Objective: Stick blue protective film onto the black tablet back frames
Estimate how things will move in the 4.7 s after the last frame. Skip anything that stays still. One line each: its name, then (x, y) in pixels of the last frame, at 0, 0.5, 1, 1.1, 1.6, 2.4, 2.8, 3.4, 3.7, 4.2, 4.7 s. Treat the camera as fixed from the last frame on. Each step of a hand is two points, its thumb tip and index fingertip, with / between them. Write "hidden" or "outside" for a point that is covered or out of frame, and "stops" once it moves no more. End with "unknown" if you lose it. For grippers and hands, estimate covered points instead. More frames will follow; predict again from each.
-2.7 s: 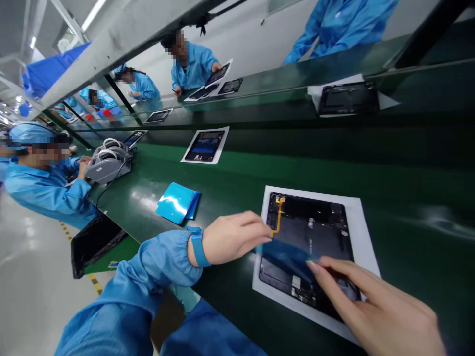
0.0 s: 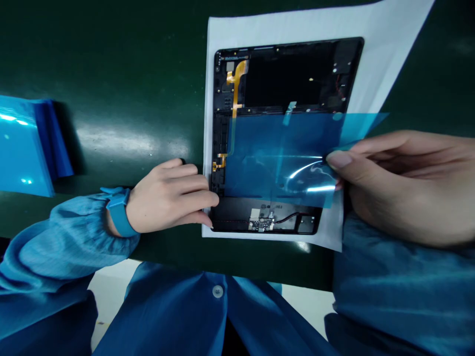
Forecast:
blue protective film: (289, 158) (289, 159) (283, 160) (282, 161) (277, 159) (277, 157) (271, 157) (308, 151) (296, 148) (303, 150) (299, 147)
left hand: (219, 225)/(212, 201) (219, 225)/(212, 200) (218, 226)/(211, 202) (218, 227)/(211, 202) (218, 226)/(210, 202) (217, 226)/(211, 201) (219, 185)/(224, 159) (279, 129)/(307, 112) (245, 106)/(260, 81) (252, 104)/(269, 77) (243, 96)/(256, 67)
right hand: (321, 155)/(332, 149) (315, 156)/(330, 150) (314, 157)/(326, 149) (315, 157)/(326, 149) (314, 156)/(323, 148) (314, 157)/(322, 147) (380, 124)/(367, 144) (337, 174)/(311, 162) (266, 162)/(255, 127) (275, 189)/(279, 147) (311, 187)/(327, 138)

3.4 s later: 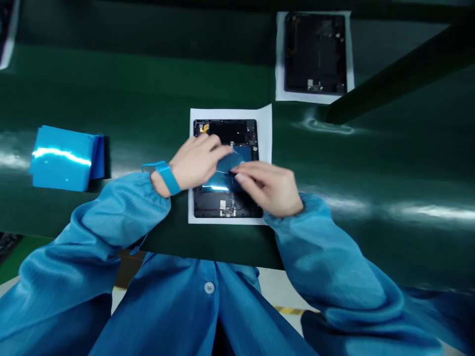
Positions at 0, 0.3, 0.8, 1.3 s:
left hand: (215, 158)/(229, 151) (198, 148)/(206, 137) (201, 147)/(209, 136) (197, 144)/(202, 132)
right hand: (235, 175)/(231, 173) (212, 175)/(206, 158) (218, 189)/(220, 168) (236, 187)/(241, 163)

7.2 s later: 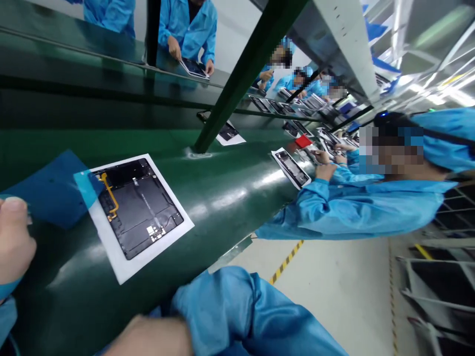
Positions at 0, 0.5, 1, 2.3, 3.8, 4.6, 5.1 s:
blue protective film: hidden (74, 200) (65, 206) (135, 223) (152, 215) stops

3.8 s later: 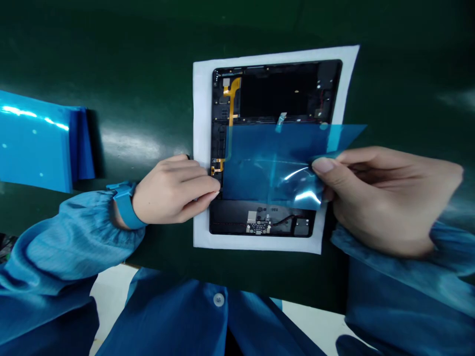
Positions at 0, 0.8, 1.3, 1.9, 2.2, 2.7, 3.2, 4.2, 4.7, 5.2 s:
blue protective film: (281, 164) (281, 164) (277, 162) (280, 155) (290, 152) (282, 166) (328, 168) (309, 171) (283, 148) (298, 148)
black tablet back frame: (271, 150) (271, 150) (271, 150) (271, 150) (271, 150) (271, 150) (271, 150) (271, 150) (268, 148) (282, 143)
white paper sheet: (269, 151) (269, 151) (269, 151) (269, 151) (269, 151) (269, 151) (269, 151) (269, 151) (260, 160) (271, 154)
left hand: (216, 190)/(213, 192) (215, 191)/(212, 194) (216, 191)/(211, 193) (215, 191)/(212, 192) (216, 190)/(213, 192) (230, 173)/(243, 157) (226, 115)/(251, 92) (231, 93)/(255, 71) (260, 34)/(251, 33) outside
right hand: (307, 162)/(316, 162) (306, 163)/(314, 159) (305, 162)/(312, 160) (301, 162)/(308, 158) (300, 162)/(308, 150) (370, 123)/(348, 134) (273, 186)/(262, 166) (262, 191)/(270, 149) (271, 203)/(280, 171) (342, 158)/(330, 139)

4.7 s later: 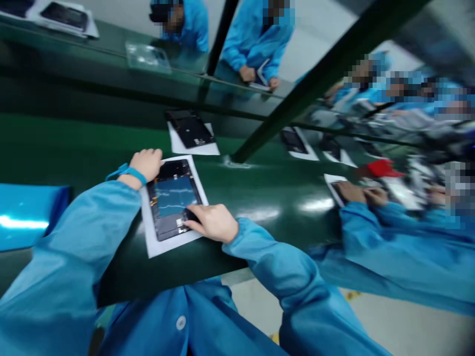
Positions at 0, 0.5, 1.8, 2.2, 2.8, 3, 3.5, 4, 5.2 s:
blue protective film: (175, 196) (175, 193) (67, 120) stops
black tablet back frame: (174, 198) (174, 194) (67, 118) stops
white paper sheet: (174, 204) (173, 199) (67, 121) stops
blue protective film: (26, 216) (26, 216) (26, 216) (26, 216) (26, 216) (26, 216) (26, 216) (17, 216) (149, 206)
black tablet back frame: (189, 129) (189, 129) (168, 127) (170, 139) (174, 172) (184, 194) (178, 208) stops
white paper sheet: (193, 137) (193, 137) (170, 138) (171, 151) (173, 194) (179, 213) (177, 228) stops
left hand: (164, 162)/(162, 160) (155, 152)/(154, 156) (138, 190)/(140, 187) (138, 190)/(138, 187) (134, 150)/(155, 162) (152, 172)/(152, 173) (100, 189)/(86, 188) (51, 211)/(33, 217) (158, 212)/(146, 219)
right hand: (184, 223)/(187, 208) (203, 198)/(203, 192) (189, 132)/(196, 132) unknown

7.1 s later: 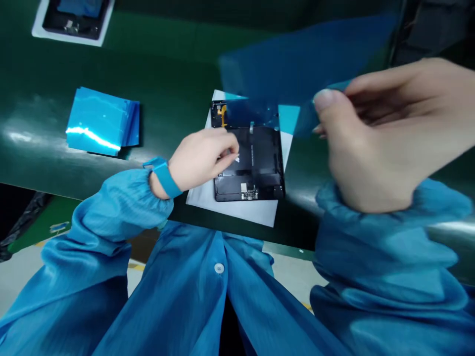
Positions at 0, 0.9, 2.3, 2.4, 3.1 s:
blue protective film: (304, 74) (319, 93) (258, 143) (257, 143) (252, 144)
left hand: (238, 154)/(234, 155) (230, 151)/(230, 152) (102, 211)/(102, 224) (99, 215)/(98, 225) (218, 160)/(220, 160)
right hand: (315, 93)/(309, 97) (313, 120)/(322, 133) (270, 148)/(277, 149) stops

